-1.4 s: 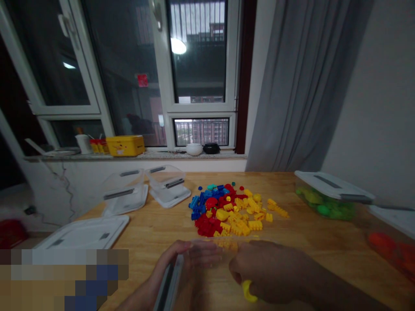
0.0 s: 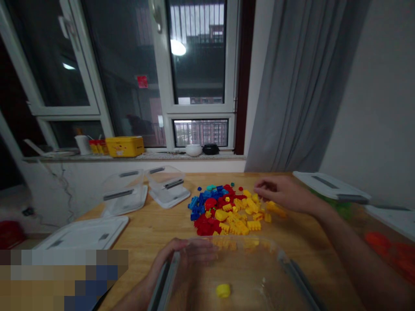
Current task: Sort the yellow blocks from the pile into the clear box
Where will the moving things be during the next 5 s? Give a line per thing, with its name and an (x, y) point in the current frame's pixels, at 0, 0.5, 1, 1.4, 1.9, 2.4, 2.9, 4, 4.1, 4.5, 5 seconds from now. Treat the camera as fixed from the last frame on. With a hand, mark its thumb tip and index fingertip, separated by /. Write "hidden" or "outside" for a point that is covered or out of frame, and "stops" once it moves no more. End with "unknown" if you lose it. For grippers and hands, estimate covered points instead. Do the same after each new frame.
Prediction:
long yellow brick: (279, 212) (276, 209) (275, 208) (272, 200) (256, 185) (242, 234) (246, 297) (245, 307) stops
right hand: (254, 190)/(255, 194) (283, 213)/(283, 212) (283, 215)/(283, 213) (279, 202)/(279, 202) (259, 189)/(259, 185) (247, 244)/(239, 230) outside/(238, 287) (232, 255)/(225, 246) (237, 209)/(234, 210) (271, 195)/(271, 194) (274, 205)/(273, 205)

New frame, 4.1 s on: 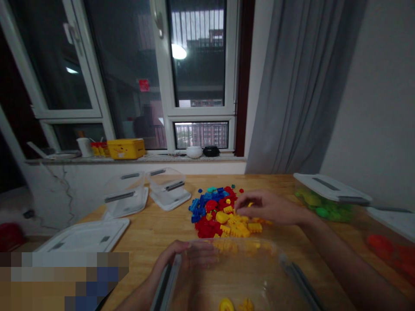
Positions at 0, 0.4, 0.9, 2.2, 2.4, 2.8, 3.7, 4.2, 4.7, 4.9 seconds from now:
yellow rectangular brick: (271, 205) (271, 205) (271, 205) (260, 255) (263, 256) (264, 257) (268, 307) stops
right hand: (238, 211)/(235, 212) (272, 197)/(272, 196) (275, 207)/(274, 207) (265, 252)/(269, 257) (266, 253)/(271, 256) (267, 255)/(271, 257) (268, 255)/(272, 259) (280, 233)/(285, 237) (288, 265)/(288, 257) (289, 266)/(287, 257)

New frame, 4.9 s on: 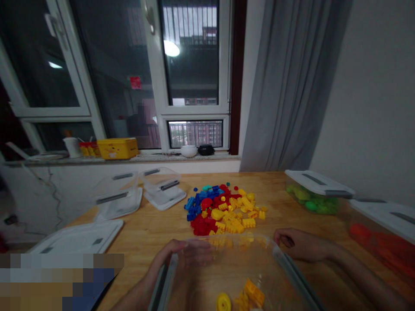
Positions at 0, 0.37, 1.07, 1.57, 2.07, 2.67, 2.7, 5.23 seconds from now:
yellow round block: hidden hidden (277, 243) (273, 232) (272, 224) (265, 242) (265, 242) (261, 287)
left hand: (184, 246)/(207, 246) (185, 244)/(207, 247) (186, 245)/(207, 246) (185, 243)/(207, 247) (186, 246)/(207, 248) (186, 243)/(207, 246) (186, 244)/(207, 247) (206, 215)/(205, 207)
right hand: (280, 257)/(279, 249) (273, 246)/(279, 249) (282, 241)/(283, 246) (275, 229)/(276, 235) (271, 223)/(268, 224) (265, 241)/(262, 240) (265, 241)/(262, 240) (260, 240)/(239, 244)

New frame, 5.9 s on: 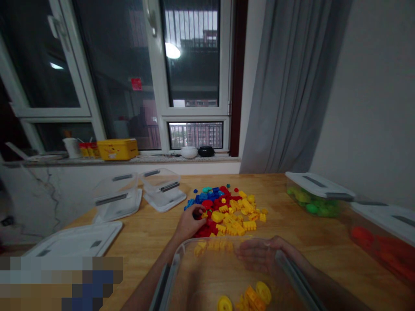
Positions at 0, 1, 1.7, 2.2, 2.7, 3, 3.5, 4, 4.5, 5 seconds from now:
small yellow block: (204, 215) (207, 204) (224, 203) (229, 246) (232, 259) (238, 284) stops
left hand: (204, 219)/(205, 210) (207, 206)/(205, 198) (225, 209)/(226, 191) (228, 260)/(241, 240) (227, 272)/(244, 252) (228, 250)/(237, 237) (204, 228)/(206, 229) (196, 252)/(192, 248) (196, 256)/(192, 250) (194, 244)/(195, 245)

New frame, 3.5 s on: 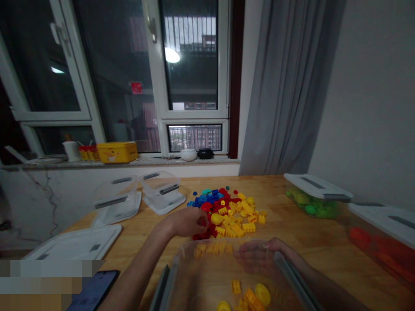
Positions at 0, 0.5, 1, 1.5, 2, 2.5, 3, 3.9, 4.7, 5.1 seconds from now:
small yellow brick: (197, 253) (203, 249) (204, 248) (201, 249) (202, 221) (218, 220) (232, 251) hidden hidden hidden
left hand: (203, 230)/(205, 232) (195, 254)/(192, 251) (196, 259)/(191, 253) (193, 247)/(194, 248) (199, 224)/(202, 219) (215, 228)/(220, 220) (226, 258)/(233, 244) (214, 237)/(217, 230) (199, 242)/(199, 246) (195, 246)/(197, 251)

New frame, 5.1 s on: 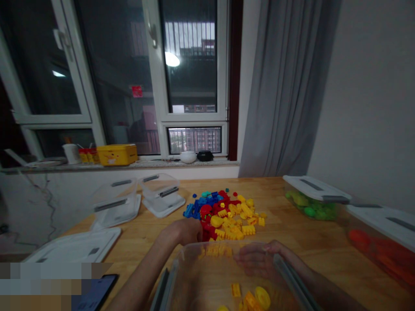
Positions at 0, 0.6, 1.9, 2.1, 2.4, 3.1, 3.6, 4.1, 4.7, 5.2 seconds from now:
yellow square brick: (202, 251) (202, 250) (229, 256) (229, 259) (226, 301) stops
small yellow brick: (211, 251) (211, 251) (211, 251) (211, 251) (211, 251) (211, 251) (211, 251) (211, 253) (209, 251) (209, 232)
left hand: (195, 249)/(197, 254) (197, 245)/(195, 250) (223, 261)/(226, 254) (222, 265)/(226, 257) (226, 268)/(230, 255) (206, 238)/(214, 238) (206, 247)/(214, 250) (204, 250)/(207, 253) (204, 247)/(208, 251) (203, 235)/(204, 235)

